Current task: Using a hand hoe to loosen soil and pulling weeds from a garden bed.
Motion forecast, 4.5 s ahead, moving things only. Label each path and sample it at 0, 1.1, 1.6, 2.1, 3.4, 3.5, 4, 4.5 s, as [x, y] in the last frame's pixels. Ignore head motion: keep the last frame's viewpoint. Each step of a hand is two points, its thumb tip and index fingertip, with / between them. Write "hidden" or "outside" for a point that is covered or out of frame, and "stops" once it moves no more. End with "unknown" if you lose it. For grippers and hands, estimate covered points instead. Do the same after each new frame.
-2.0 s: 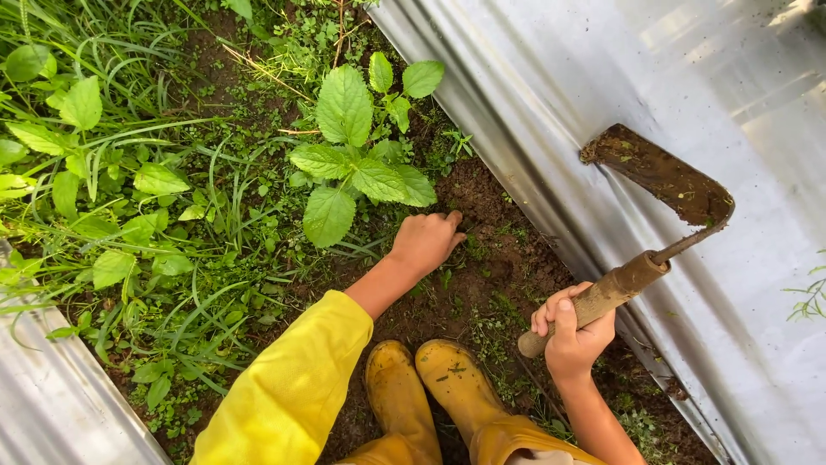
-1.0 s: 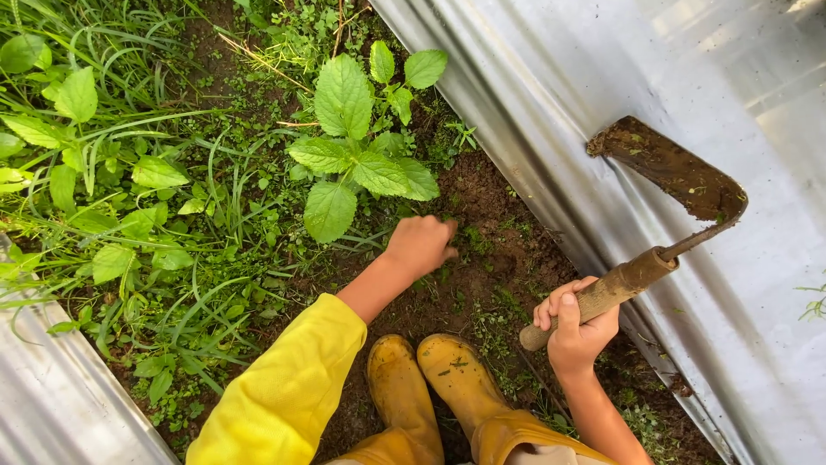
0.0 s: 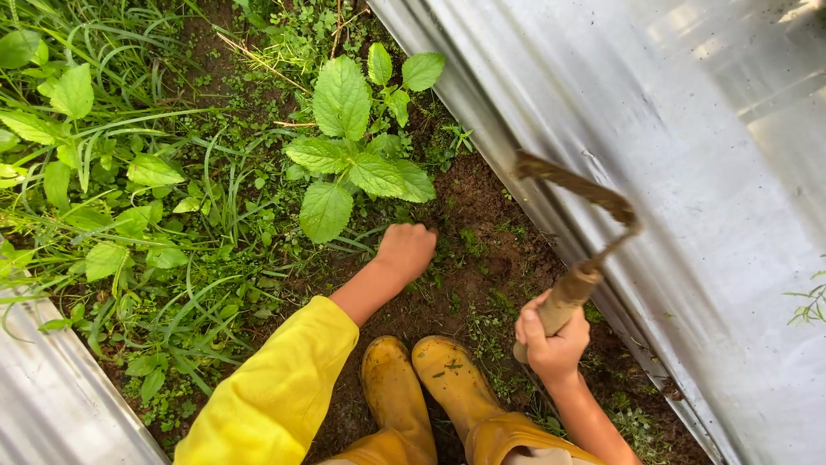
hand hoe with wooden handle: [587, 274] [528, 246] [522, 245] [524, 248] [442, 240] [442, 241] [455, 244] [464, 265]
left hand: [427, 248]/[420, 247] [425, 252]/[405, 270] [464, 283]/[445, 260] [412, 244]/[421, 224] [400, 257]/[406, 244] [401, 257]/[406, 243] [400, 262]/[404, 245] [386, 272]/[402, 254]
right hand: [528, 308]/[535, 304] [496, 302]/[503, 302] [492, 302]/[499, 301] [495, 303]/[502, 305] [450, 292]/[457, 286] [447, 295]/[454, 290] [458, 297]/[465, 298] [467, 321]/[477, 323]

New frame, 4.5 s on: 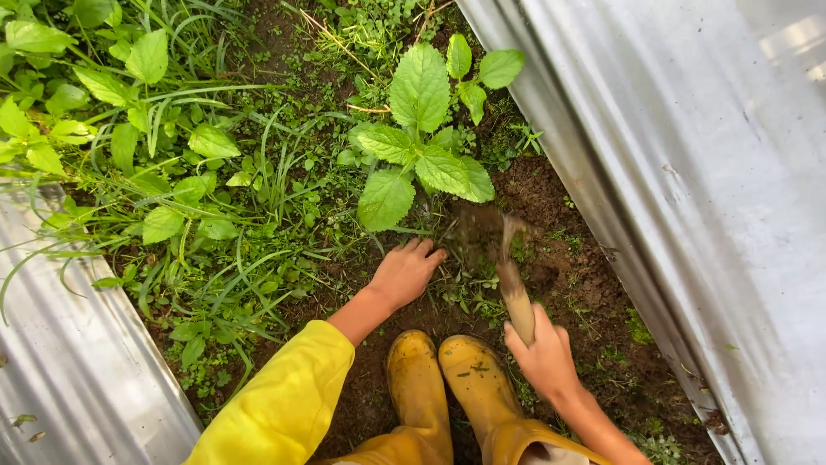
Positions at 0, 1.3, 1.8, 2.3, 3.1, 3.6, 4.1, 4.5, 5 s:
hand hoe with wooden handle: [507, 270] [545, 333] [517, 283] [485, 266] [525, 313] [571, 337] [565, 325] [544, 317] [541, 306]
left hand: [423, 268]/[441, 252] [454, 347]/[492, 354] [452, 352]/[482, 350] [454, 359]/[470, 358] [496, 357]/[511, 355] [508, 318]/[536, 313] [487, 316]/[518, 313] [493, 314]/[535, 300] [491, 300]/[528, 287]
right hand: [506, 328]/[515, 330] [551, 402]/[561, 414] [521, 346]/[520, 322] [503, 333]/[493, 327] [544, 384]/[551, 382] [559, 390]/[563, 390] [548, 384]/[551, 383] [535, 382]/[539, 381] [533, 370]/[535, 369]

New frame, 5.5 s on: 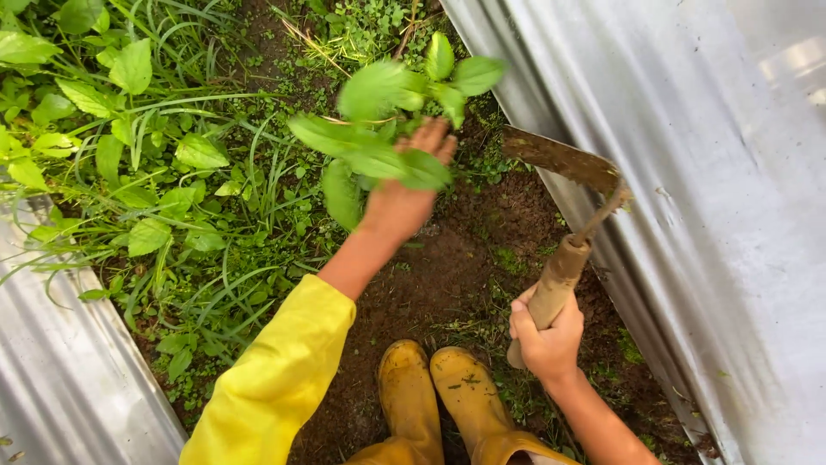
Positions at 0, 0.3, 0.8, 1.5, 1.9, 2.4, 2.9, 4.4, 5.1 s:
hand hoe with wooden handle: [573, 249] [516, 232] [457, 205] [469, 197] [466, 195] [483, 193] [485, 212] [455, 226] [449, 229]
broad-leaved weed plant: [381, 133] [308, 131] [309, 187] [312, 204] [315, 219] [314, 222] [321, 229] [322, 238] [326, 239]
left hand: [428, 170]/[453, 140] [394, 169]/[398, 134] [399, 181]/[396, 157] [399, 202]/[401, 172] [403, 223]/[399, 197] [403, 220]/[399, 202] [407, 231]/[403, 217] [397, 245]/[400, 236] [404, 254]/[406, 246]
right hand: [517, 303]/[521, 307] [483, 287]/[489, 289] [439, 247]/[442, 251] [428, 236]/[431, 236] [424, 238]/[430, 237] [437, 242]/[439, 240] [440, 261]/[440, 260] [451, 283]/[462, 270] [448, 281]/[456, 273]

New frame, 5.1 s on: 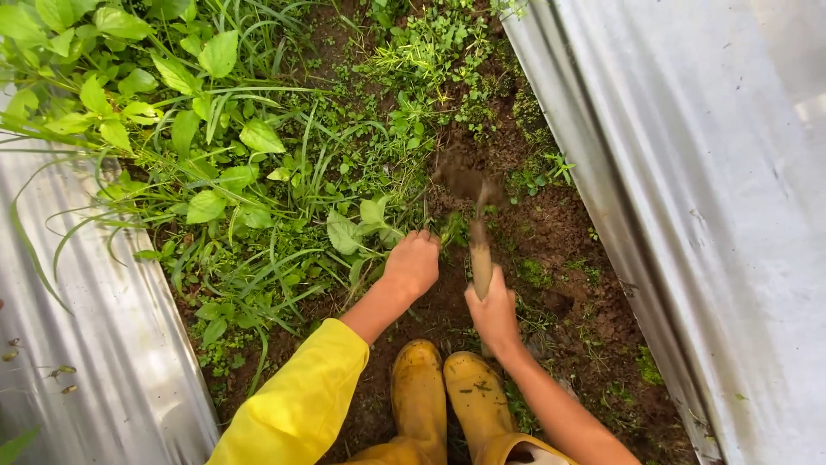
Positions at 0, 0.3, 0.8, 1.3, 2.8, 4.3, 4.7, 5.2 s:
hand hoe with wooden handle: [479, 234] [499, 223] [493, 249] [502, 262] [534, 318] [800, 205] [751, 198] [733, 218]
broad-leaved weed plant: [361, 230] [364, 237] [362, 240] [354, 241] [375, 266] [581, 378] [569, 392] [569, 392]
left hand: [431, 254]/[433, 247] [431, 258]/[432, 253] [429, 262]/[428, 257] [422, 270]/[420, 268] [423, 307]/[425, 307] [608, 462]/outside [551, 175]/[543, 149] [547, 152]/[554, 144]
right hand: [473, 282]/[481, 276] [481, 274]/[488, 271] [483, 295]/[489, 291] [484, 311]/[487, 310] [528, 371]/[535, 381] [660, 280]/[671, 290] [630, 250]/[633, 263] [626, 252]/[621, 263]

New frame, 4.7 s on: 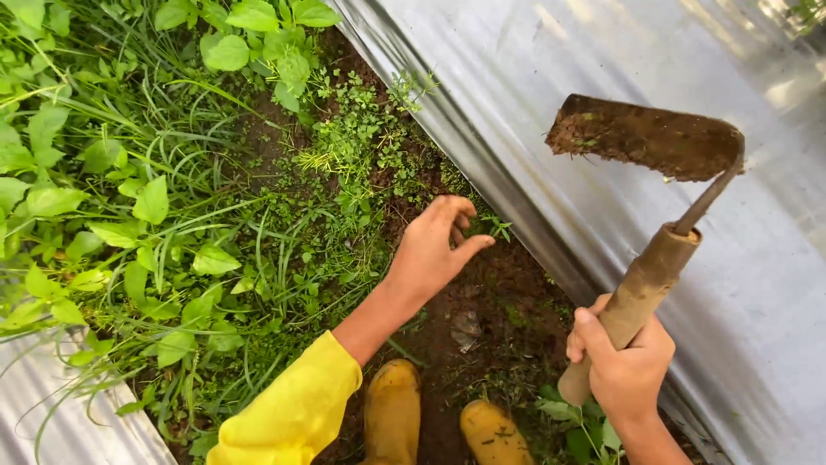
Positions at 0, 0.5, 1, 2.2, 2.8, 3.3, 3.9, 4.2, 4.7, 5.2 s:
hand hoe with wooden handle: [675, 242] [669, 255] [658, 252] [651, 245] [657, 243] [658, 244] [575, 242] [556, 232] [506, 197] [486, 152]
small narrow-leaved weed sprout: [497, 227] [484, 226] [446, 230] [475, 240] [474, 260] [509, 325] hidden hidden hidden hidden
left hand: [491, 244]/[478, 220] [483, 220]/[486, 213] [447, 226]/[447, 219] [473, 241]/[476, 238] [476, 261]/[482, 247] [510, 333]/[519, 324] [420, 207]/[412, 185] [408, 176]/[404, 156] [392, 171]/[395, 163] [368, 183]/[369, 169]
right hand: [581, 310]/[588, 322] [581, 307]/[579, 318] [571, 313]/[571, 323] [571, 319]/[579, 327] [574, 320]/[583, 329] [575, 324]/[584, 334] [529, 324]/[537, 333] [509, 313]/[519, 322] [462, 282]/[474, 292] [435, 229]/[440, 243]

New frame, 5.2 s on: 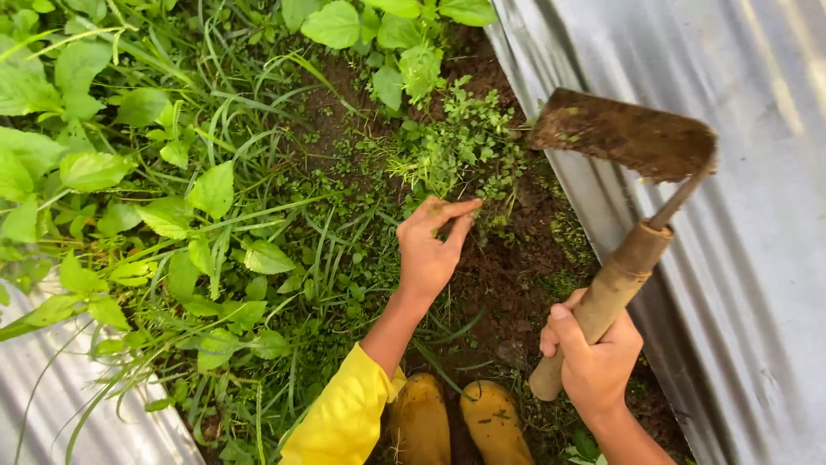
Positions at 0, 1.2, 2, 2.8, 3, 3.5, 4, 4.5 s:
hand hoe with wooden handle: [648, 239] [734, 300] [745, 313] [594, 283] [554, 277] [581, 270] [628, 263] [620, 249]
clump of small-leaved weeds: [454, 145] [454, 145] [454, 145] [454, 145] [454, 145] [454, 145] [439, 107] [440, 149]
left hand: [469, 217]/[475, 203] [519, 298]/[516, 288] [487, 259]/[478, 234] [479, 315]/[519, 297] [487, 342]/[525, 323] [481, 221]/[517, 188] [491, 157]/[487, 102] [452, 174]/[459, 160]
right hand: [556, 306]/[558, 322] [608, 371]/[611, 384] [610, 384]/[613, 400] [542, 361]/[549, 371] [523, 354]/[529, 352] [528, 332]/[540, 333] [543, 306]/[553, 310] [537, 292]/[544, 296]

